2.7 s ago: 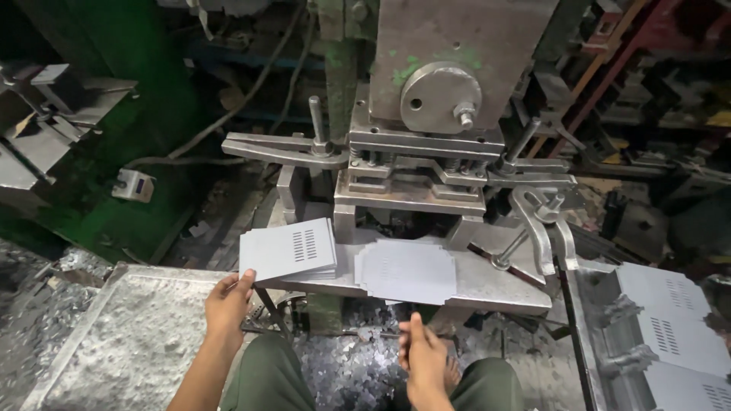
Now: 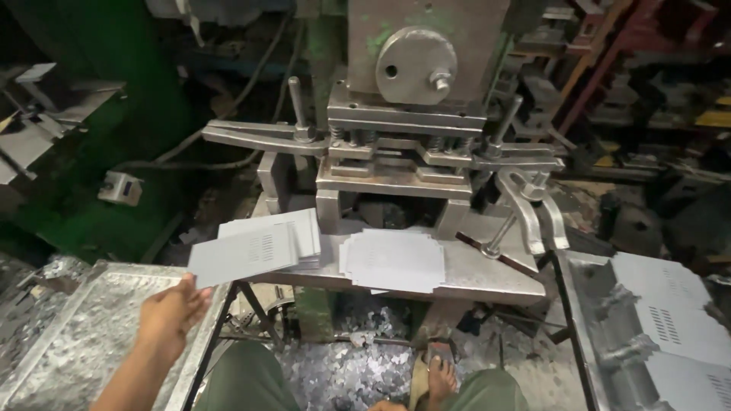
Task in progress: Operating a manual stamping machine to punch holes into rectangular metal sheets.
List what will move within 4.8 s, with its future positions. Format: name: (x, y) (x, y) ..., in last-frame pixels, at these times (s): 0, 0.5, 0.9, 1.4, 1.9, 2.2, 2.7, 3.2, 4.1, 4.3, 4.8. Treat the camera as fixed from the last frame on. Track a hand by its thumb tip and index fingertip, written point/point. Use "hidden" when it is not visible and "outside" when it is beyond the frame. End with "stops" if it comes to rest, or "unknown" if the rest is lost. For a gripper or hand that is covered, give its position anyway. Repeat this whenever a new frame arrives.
grey slotted metal sheet: (242, 256) (244, 236) (271, 218) (399, 171) (406, 149) (403, 150) (408, 148) (408, 149) (412, 223) (407, 182) (413, 151)
left hand: (186, 278)/(194, 285) (189, 246)/(188, 255) (203, 232)/(217, 231) (346, 172)/(360, 183) (326, 236)/(341, 242) (336, 237)/(351, 244) (332, 237)/(345, 243) (330, 237)/(344, 241) (346, 201)/(359, 203) (352, 185)/(359, 185) (344, 209)/(353, 206)

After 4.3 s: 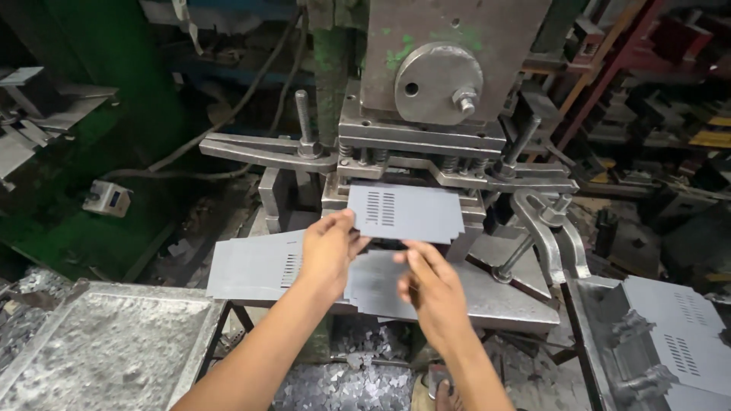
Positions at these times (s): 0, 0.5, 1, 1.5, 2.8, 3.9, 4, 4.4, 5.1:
grey slotted metal sheet: (405, 213) (410, 178) (402, 177) (410, 177) (406, 288) (390, 285) stops
grey slotted metal sheet: (260, 267) (260, 267) (260, 267) (260, 267) (230, 286) (410, 177) (409, 175) (409, 178) (402, 176)
left hand: (347, 216)/(355, 215) (339, 243)/(347, 238) (309, 260)/(323, 258) (272, 257)/(286, 256) (152, 301)/(166, 306) (309, 251)/(317, 250) (322, 251)/(329, 251) (319, 256)/(327, 255) (313, 259)/(324, 257)
right hand: (413, 255)/(403, 241) (397, 185)/(392, 189) (399, 187)/(394, 184) (407, 185)/(402, 188) (402, 318)/(391, 330) (395, 186)/(392, 187) (397, 186)/(394, 188) (405, 188)/(402, 189) (401, 185)/(396, 187)

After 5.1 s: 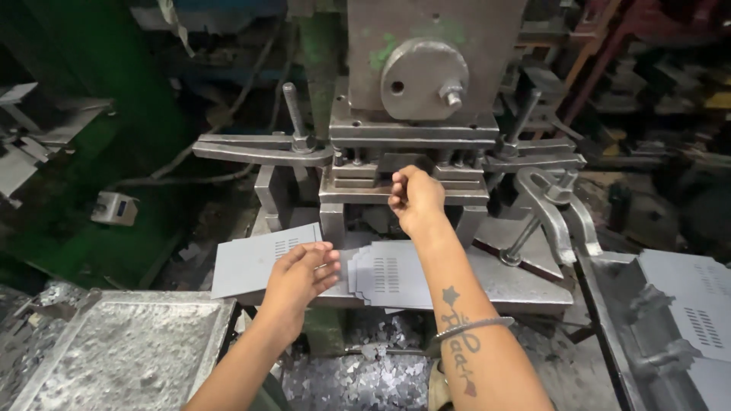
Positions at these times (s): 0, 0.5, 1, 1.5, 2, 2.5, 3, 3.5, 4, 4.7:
grey slotted metal sheet: (405, 163) (393, 322) (407, 205) (413, 166) (414, 166) (411, 164) (407, 187) (395, 265) stops
grey slotted metal sheet: (258, 260) (258, 260) (258, 260) (258, 260) (258, 260) (269, 258) (262, 262) (246, 271) (238, 266) (374, 125)
left hand: (318, 252)/(329, 249) (359, 257)/(369, 267) (352, 207)/(360, 209) (342, 239)/(352, 237) (333, 244)/(342, 242) (225, 280)/(183, 289) (215, 296)/(224, 305) (192, 303)/(203, 308) (186, 296)/(206, 303) (345, 207)/(361, 212)
right hand: (405, 173)/(399, 175) (430, 306)/(420, 312) (407, 239)/(404, 237) (399, 177)/(396, 177) (415, 175)/(408, 177) (413, 173)/(408, 175) (416, 201)/(410, 200) (440, 318)/(424, 333) (432, 335)/(416, 347) (402, 227)/(389, 224)

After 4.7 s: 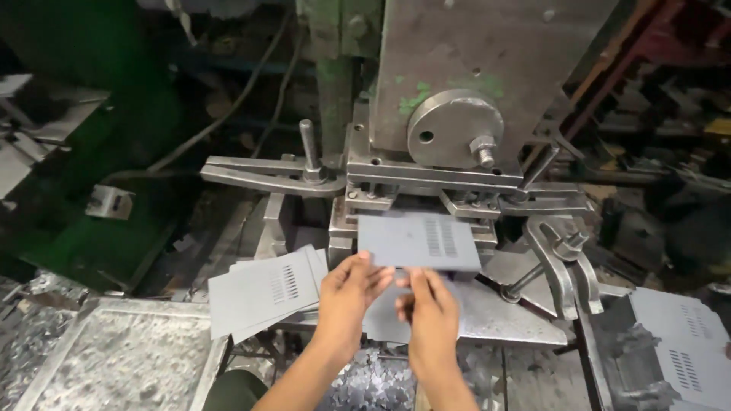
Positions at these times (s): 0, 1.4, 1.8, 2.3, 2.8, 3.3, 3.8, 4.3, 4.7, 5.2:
grey slotted metal sheet: (418, 242) (430, 209) (401, 342) (435, 255) (423, 250) (425, 203) (427, 208) (429, 206) (420, 206) (440, 301)
grey slotted metal sheet: (263, 293) (263, 293) (263, 293) (263, 293) (263, 293) (263, 293) (263, 293) (263, 293) (270, 293) (229, 308)
left hand: (363, 257)/(377, 260) (305, 345)/(322, 338) (331, 303)/(339, 298) (379, 262)/(385, 258) (368, 252)/(373, 248) (329, 309)/(343, 304) (315, 311)/(328, 305) (214, 314)/(221, 304) (218, 327)/(224, 320) (166, 346)/(172, 339)
right hand: (417, 276)/(403, 270) (423, 215)/(416, 213) (441, 333)/(431, 337) (426, 302)/(414, 292) (425, 270)/(426, 281) (413, 212)/(406, 213) (425, 215)/(417, 217) (424, 216)/(417, 217) (422, 214)/(416, 214) (436, 334)/(433, 341)

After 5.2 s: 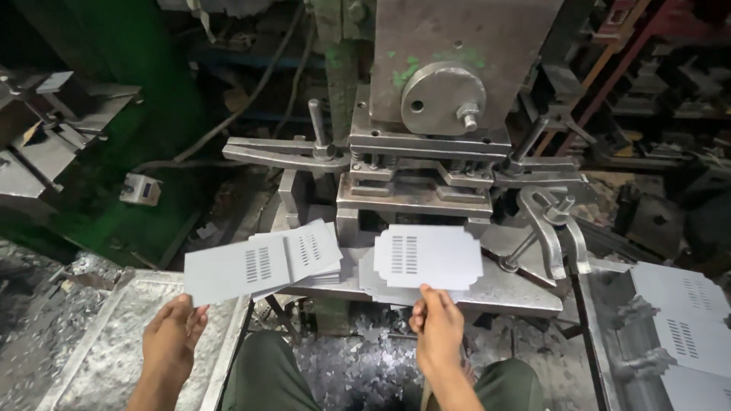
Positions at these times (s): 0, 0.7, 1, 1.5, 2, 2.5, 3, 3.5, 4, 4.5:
grey slotted metal sheet: (427, 257) (393, 271) stops
grey slotted metal sheet: (236, 269) (417, 209) (413, 176) (410, 173) (413, 171) (413, 192) (409, 269) (407, 193) (413, 172) (414, 174)
left hand: (181, 303)/(186, 299) (363, 217)/(371, 217) (348, 240)/(357, 236) (339, 258)/(349, 253) (335, 263)/(344, 257) (326, 260)/(335, 251) (359, 244)/(370, 245) (361, 207)/(371, 210) (359, 282)/(368, 278) (350, 306)/(362, 303)
right hand: (426, 290)/(423, 296) (415, 232)/(407, 235) (405, 185)/(397, 189) (410, 181)/(404, 183) (411, 178)/(403, 181) (419, 197)/(416, 200) (455, 258)/(433, 261) (401, 205)/(392, 207) (402, 182)/(396, 183) (410, 182)/(404, 183)

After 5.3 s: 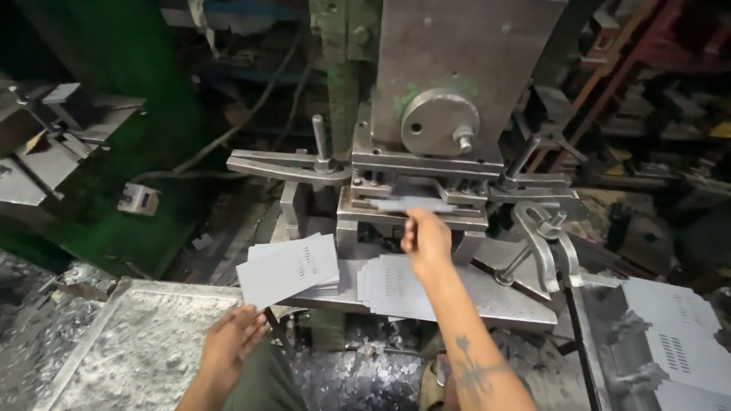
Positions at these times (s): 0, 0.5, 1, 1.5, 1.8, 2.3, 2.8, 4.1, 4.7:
grey slotted metal sheet: (412, 205) (421, 290) (400, 290) stops
grey slotted metal sheet: (286, 271) (290, 268) (425, 230) (423, 196) (421, 195) (418, 196) (420, 195) (427, 200) (408, 309)
left hand: (247, 311)/(250, 308) (232, 298)/(242, 294) (371, 238)/(379, 239) (331, 284)/(341, 274) (343, 282)/(351, 275) (330, 287)/(339, 282) (338, 291)/(347, 286) (323, 305)/(331, 300) (372, 271)/(377, 279)
right hand: (414, 212)/(412, 214) (421, 321)/(416, 321) (418, 244)/(412, 255) (411, 207)/(402, 209) (413, 206)/(405, 208) (413, 205)/(405, 208) (416, 209)/(408, 207) (423, 206)/(420, 205) (445, 291)/(450, 323)

